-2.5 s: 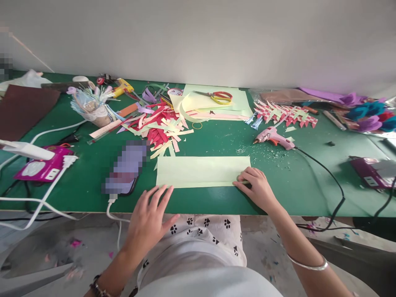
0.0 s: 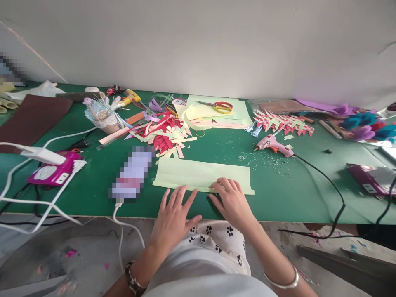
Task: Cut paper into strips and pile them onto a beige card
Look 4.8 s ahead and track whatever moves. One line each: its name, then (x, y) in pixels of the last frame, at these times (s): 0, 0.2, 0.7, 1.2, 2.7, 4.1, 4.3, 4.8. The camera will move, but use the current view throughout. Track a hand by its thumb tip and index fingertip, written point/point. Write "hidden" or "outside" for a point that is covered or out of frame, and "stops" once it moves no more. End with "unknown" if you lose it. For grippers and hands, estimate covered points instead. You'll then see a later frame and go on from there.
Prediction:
left hand: (199, 213)/(198, 191) (200, 212)/(198, 190) (182, 210)/(179, 189) (182, 209)/(179, 188) (228, 218)/(225, 192) (182, 211)/(178, 186) stops
right hand: (211, 194)/(210, 189) (204, 188)/(206, 189) (206, 185)/(209, 190) (228, 186)/(231, 193) (240, 185)/(243, 192) (208, 210)/(204, 185) (220, 210)/(215, 185) (249, 204)/(247, 182)

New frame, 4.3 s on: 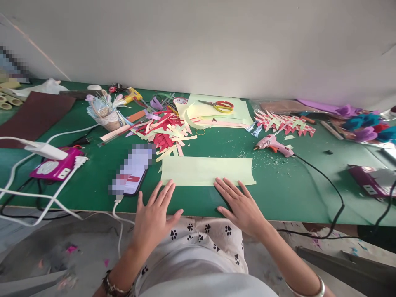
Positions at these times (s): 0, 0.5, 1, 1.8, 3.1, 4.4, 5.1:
light green paper sheet: (207, 171) (207, 171) (207, 171) (206, 170) (202, 183) (191, 205) (189, 205)
left hand: (180, 207)/(177, 183) (180, 207)/(177, 183) (172, 209)/(169, 184) unknown
right hand: (218, 207)/(214, 183) (248, 202)/(246, 181) (242, 200)/(243, 180) (238, 200)/(237, 178) (238, 155)/(230, 157) (205, 139)/(210, 149) (203, 142)/(207, 150)

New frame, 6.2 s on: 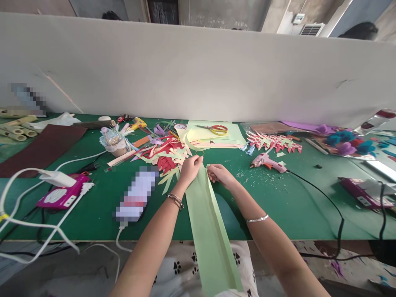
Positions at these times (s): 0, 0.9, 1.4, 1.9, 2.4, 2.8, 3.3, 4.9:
light green paper sheet: (208, 223) (210, 216) (210, 217) (210, 215) (210, 208) (211, 211) (210, 205) (199, 182)
thin curled green paper strip: hidden (208, 169) (208, 168) (213, 169) (214, 173) (222, 178) (225, 176) (218, 167)
left hand: (202, 158)/(197, 166) (197, 154)/(195, 163) (198, 155)/(196, 163) (194, 153)/(194, 162) (187, 151)/(189, 159) (187, 150)/(189, 157) (150, 171)/(153, 166) unknown
right hand: (205, 166)/(210, 174) (204, 169)/(212, 179) (203, 170)/(211, 179) (204, 172)/(212, 182) (209, 179)/(214, 188) (202, 182)/(213, 188) (205, 180)/(207, 186) (207, 168)/(213, 179)

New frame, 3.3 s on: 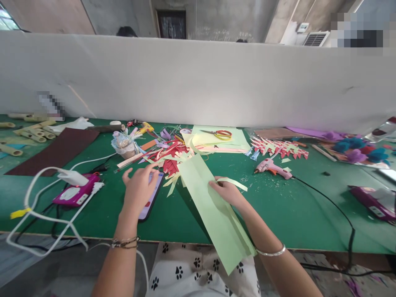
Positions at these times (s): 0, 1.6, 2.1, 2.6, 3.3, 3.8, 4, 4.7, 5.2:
light green paper sheet: (213, 208) (204, 185) (202, 184) (197, 179) (192, 175) (191, 174) (189, 172) (186, 172) (184, 171)
thin curled green paper strip: (229, 180) (222, 171) (225, 172) (226, 171) (228, 175) (235, 176) (238, 180) (239, 177) (242, 190)
right hand: (210, 182)/(211, 189) (211, 171)/(217, 182) (214, 173)/(216, 186) (218, 174)/(220, 186) (221, 177)/(221, 189) (217, 182)/(227, 194) (224, 181)/(222, 195) (222, 184)/(229, 197) (219, 189)/(218, 193)

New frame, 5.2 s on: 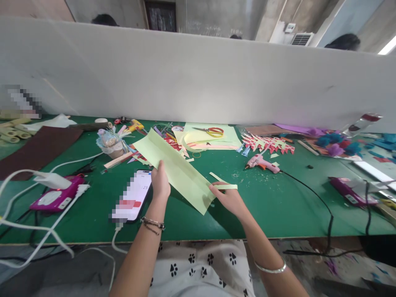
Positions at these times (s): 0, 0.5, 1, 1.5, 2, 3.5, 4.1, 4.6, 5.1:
light green paper sheet: (175, 170) (173, 169) (174, 174) (186, 188) (185, 190) (209, 122) (208, 132) stops
thin curled green paper strip: (233, 186) (238, 186) (261, 187) (213, 146) (208, 153) (227, 154) stops
wider light green paper strip: (185, 143) (185, 143) (185, 143) (185, 143) (185, 143) (185, 143) (189, 143) (196, 187) (196, 206)
left hand: (161, 160)/(165, 160) (158, 161)/(160, 158) (163, 161)/(165, 159) (186, 167)/(180, 160) (192, 170)/(186, 162) (167, 194)/(169, 194) (178, 205)/(181, 205) (194, 206)/(199, 195) (209, 214)/(209, 209)
right hand: (211, 186)/(210, 190) (219, 185)/(216, 195) (246, 197)/(242, 203) (204, 134)/(205, 137) (215, 154)/(216, 153) (234, 122)/(232, 122) (196, 150)/(195, 146) (206, 186)/(205, 189) (216, 208)/(214, 209)

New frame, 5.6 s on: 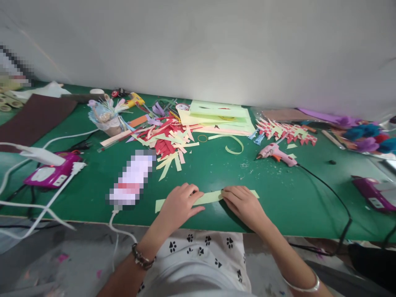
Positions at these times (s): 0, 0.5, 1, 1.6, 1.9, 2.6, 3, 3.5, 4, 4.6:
left hand: (204, 206)/(202, 197) (197, 199)/(196, 201) (194, 198)/(191, 202) (186, 195)/(179, 200) (187, 194)/(180, 199) (154, 195)/(161, 192) (147, 165)/(151, 152) (199, 200)/(198, 200) (197, 197)/(193, 202) (185, 196)/(179, 200)
right hand: (225, 198)/(221, 197) (216, 203)/(211, 201) (210, 198)/(207, 200) (205, 194)/(209, 198) (206, 194)/(209, 197) (207, 192)/(209, 197) (207, 193)/(209, 198) (205, 195)/(206, 200) (208, 197)/(209, 199) (208, 193)/(216, 196)

